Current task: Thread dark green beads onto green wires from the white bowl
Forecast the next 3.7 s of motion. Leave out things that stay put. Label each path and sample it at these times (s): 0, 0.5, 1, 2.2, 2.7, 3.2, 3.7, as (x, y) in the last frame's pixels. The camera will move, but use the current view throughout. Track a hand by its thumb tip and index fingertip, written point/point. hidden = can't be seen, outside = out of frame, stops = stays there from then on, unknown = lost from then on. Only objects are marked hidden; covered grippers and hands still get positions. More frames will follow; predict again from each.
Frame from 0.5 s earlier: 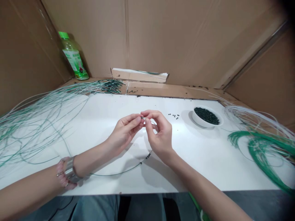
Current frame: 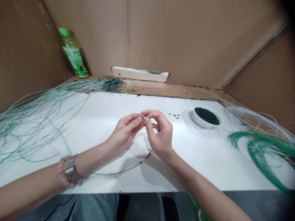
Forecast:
left hand: (145, 117)/(144, 118) (144, 120)/(143, 121) (144, 121)/(143, 120) (143, 121)/(143, 122) (143, 121)/(143, 123) (143, 122)/(143, 123) (140, 119)/(138, 123)

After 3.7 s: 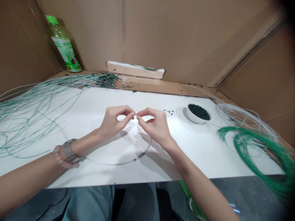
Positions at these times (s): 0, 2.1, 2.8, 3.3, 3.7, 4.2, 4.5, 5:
green wire strand with beads: (127, 163) (137, 148) (126, 162) (125, 164) stops
left hand: (135, 114)/(133, 118) (162, 102)/(159, 104) (136, 113)/(134, 113) (137, 114)/(134, 114) (137, 116)/(134, 116) (138, 115)/(137, 116) (136, 114)/(135, 114) (135, 114)/(134, 114)
right hand: (139, 118)/(137, 119) (158, 102)/(159, 106) (139, 118)/(138, 118) (138, 119)/(139, 119) (140, 118)/(138, 121) (140, 118)/(139, 119) stops

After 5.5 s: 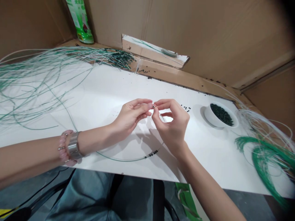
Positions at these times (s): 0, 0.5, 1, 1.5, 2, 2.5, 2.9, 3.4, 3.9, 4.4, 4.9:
green wire strand with beads: (136, 160) (136, 161) (135, 162) (135, 162) (135, 158) (136, 156) stops
dark green bead: (153, 105) (153, 104) (153, 104) (154, 105) (155, 104) (156, 104) (159, 112) (161, 122) (164, 133) hidden hidden
right hand: (156, 110)/(157, 112) (156, 109)/(157, 115) (155, 110)/(158, 114) (156, 110)/(156, 114) (157, 107)/(158, 110) (160, 106)/(159, 110) (158, 106)/(157, 110) (160, 107)/(158, 108) (163, 105)/(161, 106) (160, 106)/(158, 109) (160, 107)/(155, 109)

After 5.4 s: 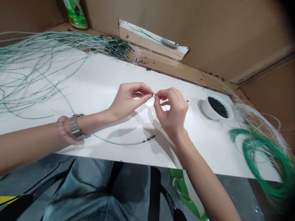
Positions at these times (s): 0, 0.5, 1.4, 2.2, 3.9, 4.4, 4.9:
green wire strand with beads: (135, 144) (135, 144) (135, 144) (134, 143) (138, 144) (152, 138) (151, 138)
dark green bead: (153, 95) (153, 95) (153, 96) (153, 94) (166, 126) hidden hidden
left hand: (153, 96)/(154, 96) (154, 97)/(153, 95) (153, 98)/(153, 97) (154, 98)/(152, 95) (151, 87)/(152, 80) unknown
right hand: (159, 96)/(156, 100) (159, 97)/(155, 99) (158, 98)/(154, 102) (158, 98)/(156, 92) (159, 95)/(159, 98) (176, 83)/(181, 87) (182, 84)/(182, 88)

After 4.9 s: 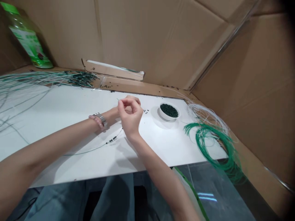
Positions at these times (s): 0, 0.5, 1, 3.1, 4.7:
green wire strand with beads: (98, 147) (5, 117) hidden (69, 69) (86, 88)
right hand: (118, 101)/(120, 103) (44, 13)/(40, 18) unknown

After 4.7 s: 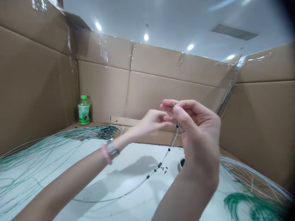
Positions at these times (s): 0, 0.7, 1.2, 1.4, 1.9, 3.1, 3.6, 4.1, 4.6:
green wire strand with beads: (137, 187) hidden hidden outside hidden (39, 181) (43, 176) (52, 176) (57, 176)
dark green bead: hidden (81, 98) (68, 99) (69, 101) (73, 102) (87, 99) (86, 98) (87, 102) (92, 124)
left hand: (171, 121)/(169, 121) (84, 98)/(81, 96) (73, 101)/(67, 97) (76, 104)/(67, 98) (79, 105)/(72, 100) (89, 100)/(90, 98) (90, 103)/(82, 99) (88, 99)/(84, 102) (89, 111)/(85, 108)
right hand: (175, 108)/(172, 110) (82, 103)/(68, 106) (77, 108)/(67, 107) (82, 108)/(72, 109) (82, 109)/(70, 108) (91, 106)/(83, 110) (89, 110)/(77, 112) (91, 112)/(82, 105) (92, 113)/(81, 112)

